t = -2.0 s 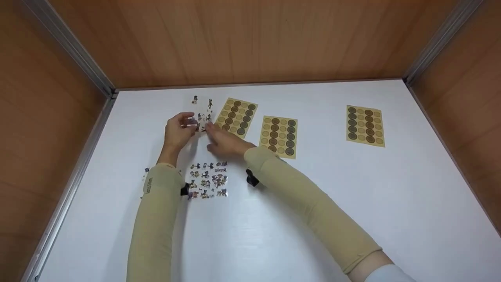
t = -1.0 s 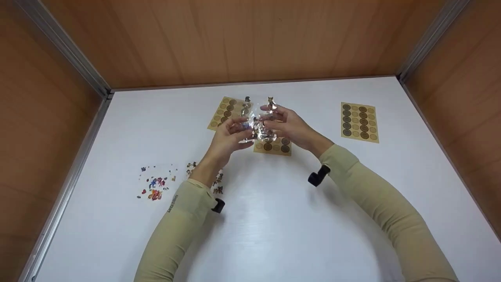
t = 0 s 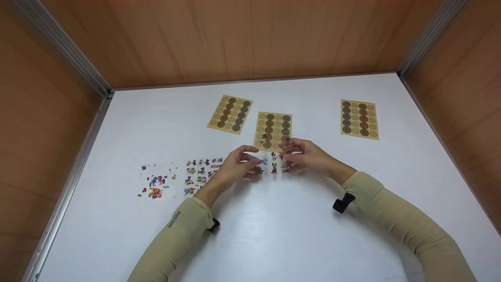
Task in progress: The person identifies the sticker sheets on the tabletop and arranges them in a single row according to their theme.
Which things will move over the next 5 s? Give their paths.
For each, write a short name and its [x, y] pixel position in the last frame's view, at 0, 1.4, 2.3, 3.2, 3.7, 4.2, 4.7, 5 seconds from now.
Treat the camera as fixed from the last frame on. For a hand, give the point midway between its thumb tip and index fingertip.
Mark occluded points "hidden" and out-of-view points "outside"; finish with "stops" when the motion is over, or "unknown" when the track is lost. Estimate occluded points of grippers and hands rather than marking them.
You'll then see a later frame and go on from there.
clear cartoon sticker sheet: [274, 156] [253, 172] stops
left hand: [255, 157] [231, 164] stops
right hand: [278, 152] [263, 159] [261, 164] [260, 166] stops

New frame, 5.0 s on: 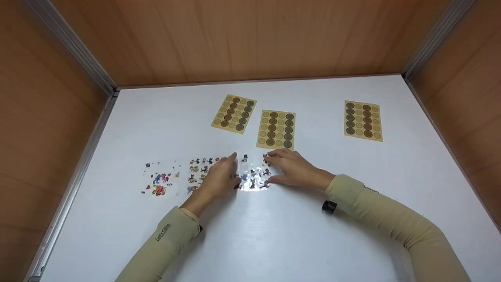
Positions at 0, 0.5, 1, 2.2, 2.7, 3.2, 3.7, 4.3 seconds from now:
left hand: [234, 166] [239, 164] [259, 141] [265, 131] [265, 131] unknown
right hand: [263, 170] [266, 160] [284, 132] [286, 131] unknown

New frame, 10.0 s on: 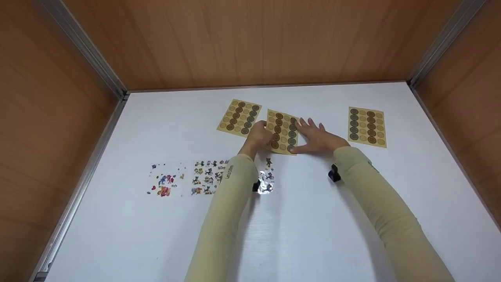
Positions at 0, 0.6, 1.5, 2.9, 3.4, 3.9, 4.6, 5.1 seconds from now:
tan sheet of round stickers: [282, 132] [281, 132] [291, 127] [303, 162] [302, 165] [302, 168] stops
left hand: [266, 131] [265, 130] [276, 128] [284, 161] [280, 163] [288, 174] [290, 178] [290, 178]
right hand: [290, 137] [290, 136] [301, 123] [315, 151] [311, 165] unknown

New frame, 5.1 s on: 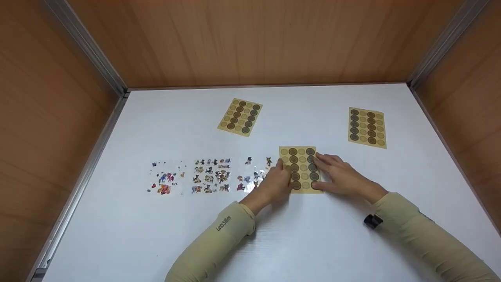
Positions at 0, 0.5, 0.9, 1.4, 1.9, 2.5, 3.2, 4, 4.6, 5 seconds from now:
left hand: [290, 177] [291, 177] [290, 176] [288, 173] [279, 152] [229, 119] [221, 121] [226, 121] stops
right hand: [310, 172] [309, 173] [308, 172] [308, 173] [300, 155] [267, 128] [247, 123] [239, 128] stops

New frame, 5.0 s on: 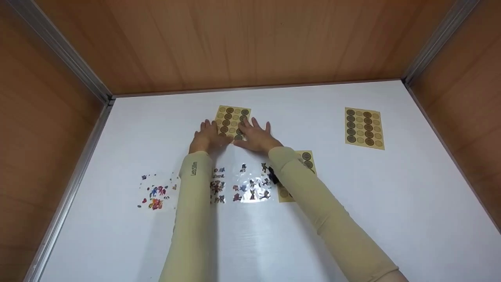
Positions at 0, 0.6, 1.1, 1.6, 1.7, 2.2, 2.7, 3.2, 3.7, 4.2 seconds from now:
left hand: [218, 129] [219, 131] [222, 135] [221, 134] [220, 133] [219, 132] [219, 131] [215, 125] [217, 120] [220, 118]

